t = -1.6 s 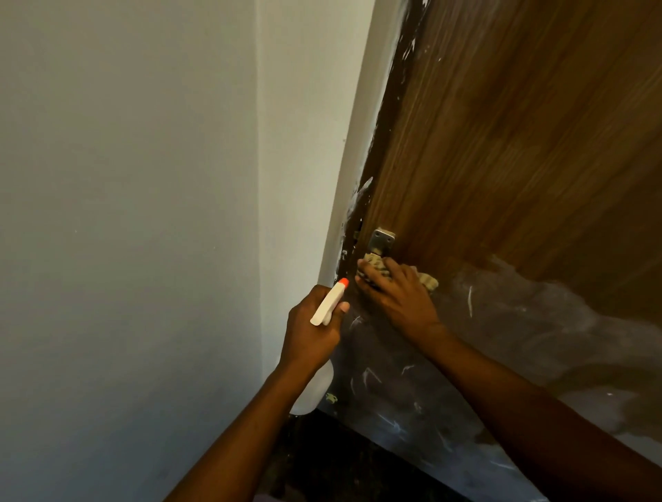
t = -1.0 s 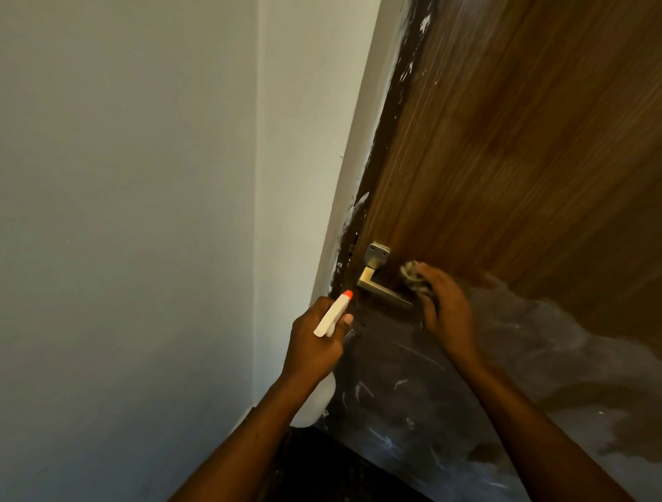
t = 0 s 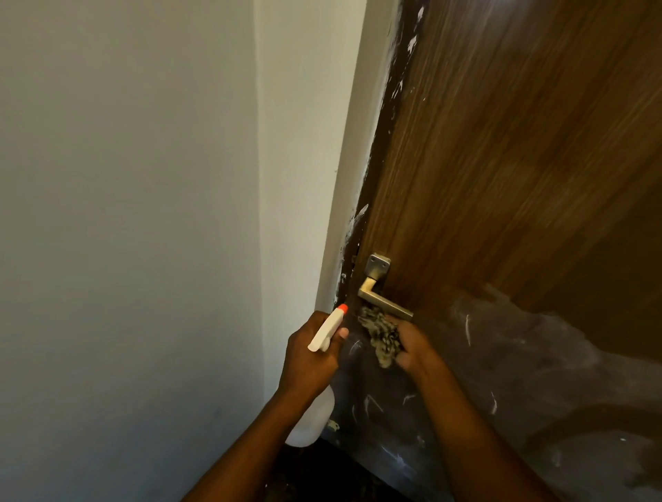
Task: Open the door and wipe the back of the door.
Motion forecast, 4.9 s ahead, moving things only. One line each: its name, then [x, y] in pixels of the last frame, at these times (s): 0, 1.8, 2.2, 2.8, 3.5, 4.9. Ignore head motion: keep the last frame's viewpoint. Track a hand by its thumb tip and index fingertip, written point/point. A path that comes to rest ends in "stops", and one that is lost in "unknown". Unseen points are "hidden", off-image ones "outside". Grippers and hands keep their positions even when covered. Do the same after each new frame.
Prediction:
white spray bottle with red nozzle: [316, 385] [279, 381] [338, 408] [400, 384] [419, 385] [528, 428]
striped cleaning cloth: [381, 335] [352, 337] [436, 418] [492, 311] [542, 348] outside
left hand: [342, 329]/[333, 316] [318, 335]/[314, 321] [378, 369]/[373, 354] [432, 367]/[429, 366] [470, 377]/[469, 350] [616, 434]/[614, 404]
right hand: [384, 318]/[373, 319] [370, 321]/[352, 314] [445, 408]/[435, 386] [471, 315]/[492, 295] [509, 355]/[541, 338] [633, 400]/outside

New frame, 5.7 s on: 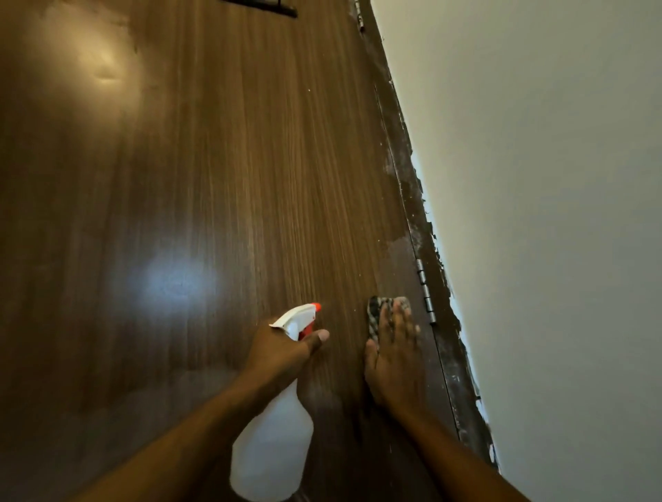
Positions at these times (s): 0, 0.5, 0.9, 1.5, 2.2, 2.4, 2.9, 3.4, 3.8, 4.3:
white spray bottle with red nozzle: [280, 409] [282, 417] [297, 488] outside outside outside outside outside outside outside
striped cleaning cloth: [389, 317] [407, 276] [415, 340] [375, 334] [242, 409] [284, 388] [230, 399] [71, 435] outside outside
left hand: [324, 327]/[306, 302] [317, 322]/[314, 313] [328, 381]/[320, 371] [288, 418]/[276, 406] [163, 448]/[153, 430] [122, 473]/[115, 453] outside/[45, 477] outside outside outside
right hand: [372, 338]/[389, 306] [398, 293]/[407, 265] [406, 366]/[410, 330] [357, 351]/[372, 324] [236, 446]/[237, 401] [270, 417]/[283, 375] [210, 433]/[233, 387] [62, 483]/[65, 427] outside outside

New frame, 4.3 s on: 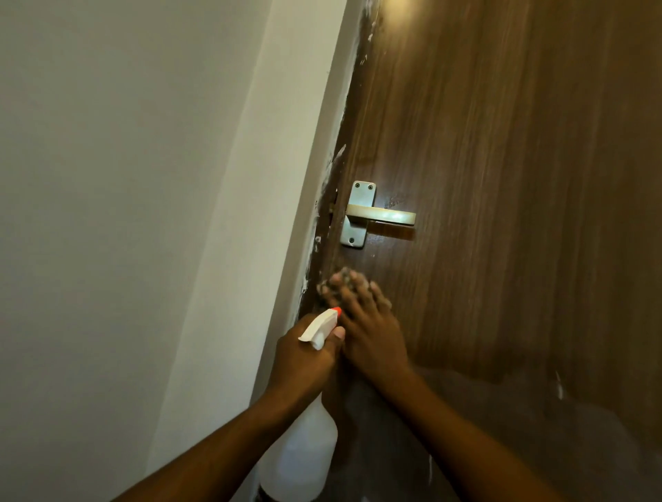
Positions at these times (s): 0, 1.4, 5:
white spray bottle with red nozzle: [307, 412] outside outside
striped cleaning cloth: [344, 289] [414, 342] outside
left hand: [342, 326]/[327, 311] [328, 406]/[330, 386] outside
right hand: [339, 322]/[333, 289] [394, 368]/[401, 333] outside

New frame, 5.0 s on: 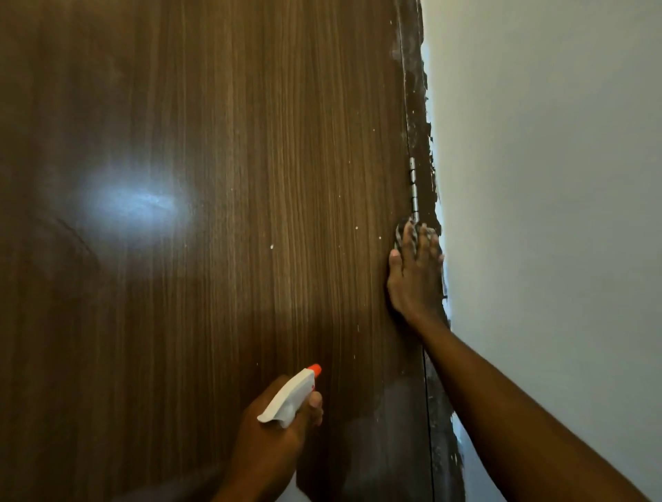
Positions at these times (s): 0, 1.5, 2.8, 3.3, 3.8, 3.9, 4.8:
white spray bottle with red nozzle: [287, 455] outside outside outside outside outside outside
striped cleaning cloth: [415, 241] [418, 405] [258, 494] outside outside outside outside
left hand: [319, 397]/[324, 377] outside/[341, 498] outside outside outside outside outside
right hand: [399, 252]/[414, 225] [391, 421]/[412, 390] outside/[242, 479] outside outside outside outside

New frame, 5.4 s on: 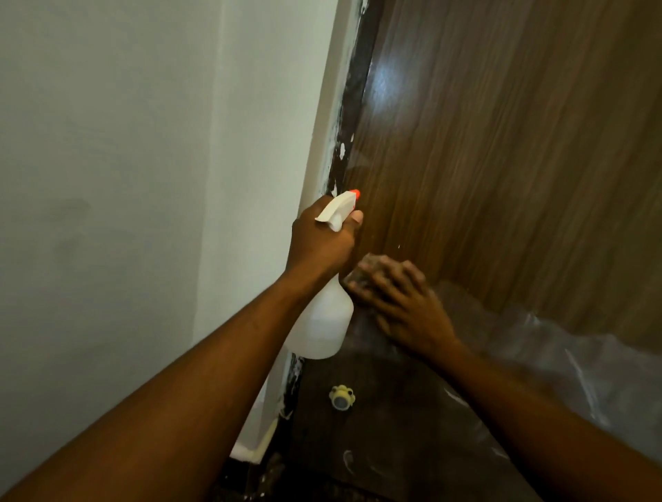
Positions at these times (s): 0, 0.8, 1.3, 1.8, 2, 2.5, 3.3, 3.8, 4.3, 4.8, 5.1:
white spray bottle with red nozzle: [327, 285] [324, 316] [381, 360] [459, 394] [487, 395] [539, 423] [608, 435] outside outside outside outside
striped cleaning cloth: [370, 275] [435, 268] [492, 321] [555, 363] [604, 325] outside [648, 374] outside outside outside outside
left hand: [361, 210]/[341, 200] [357, 242]/[342, 234] [415, 295]/[397, 277] [490, 331]/[470, 312] [522, 334]/[500, 313] [577, 359]/[552, 334] [647, 375]/[617, 348] outside outside outside outside
right hand: [372, 309]/[357, 276] [418, 291]/[422, 259] [465, 342]/[474, 311] [527, 378]/[544, 348] [563, 331]/[592, 305] [627, 346]/outside [613, 387]/[640, 359] outside outside outside outside

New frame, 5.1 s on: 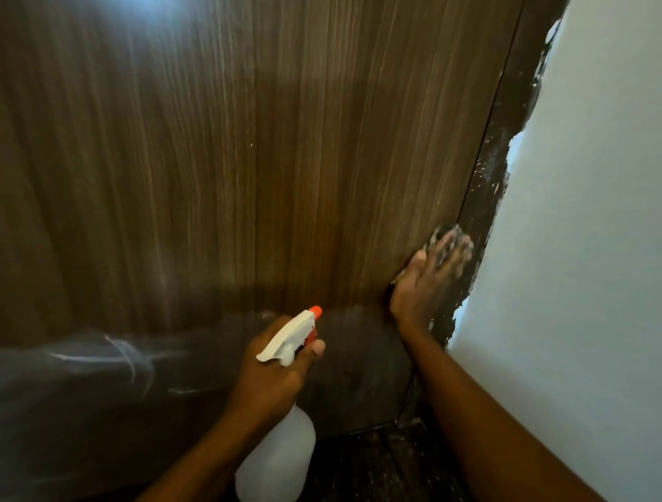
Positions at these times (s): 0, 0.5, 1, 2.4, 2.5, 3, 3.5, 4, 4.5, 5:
white spray bottle with red nozzle: [282, 414] [254, 485] outside outside outside outside outside outside outside outside
striped cleaning cloth: [446, 247] [417, 284] [415, 303] [197, 375] [211, 362] [109, 379] outside outside outside outside
left hand: [316, 337]/[298, 308] [288, 396]/[268, 369] [233, 422]/[217, 399] [96, 423]/[73, 407] [89, 429]/[65, 417] outside outside outside outside outside
right hand: [423, 252]/[452, 237] [390, 289]/[423, 276] [391, 311]/[422, 299] [225, 400]/[170, 387] [232, 390]/[187, 370] [156, 396]/[81, 392] [74, 404]/outside outside outside outside

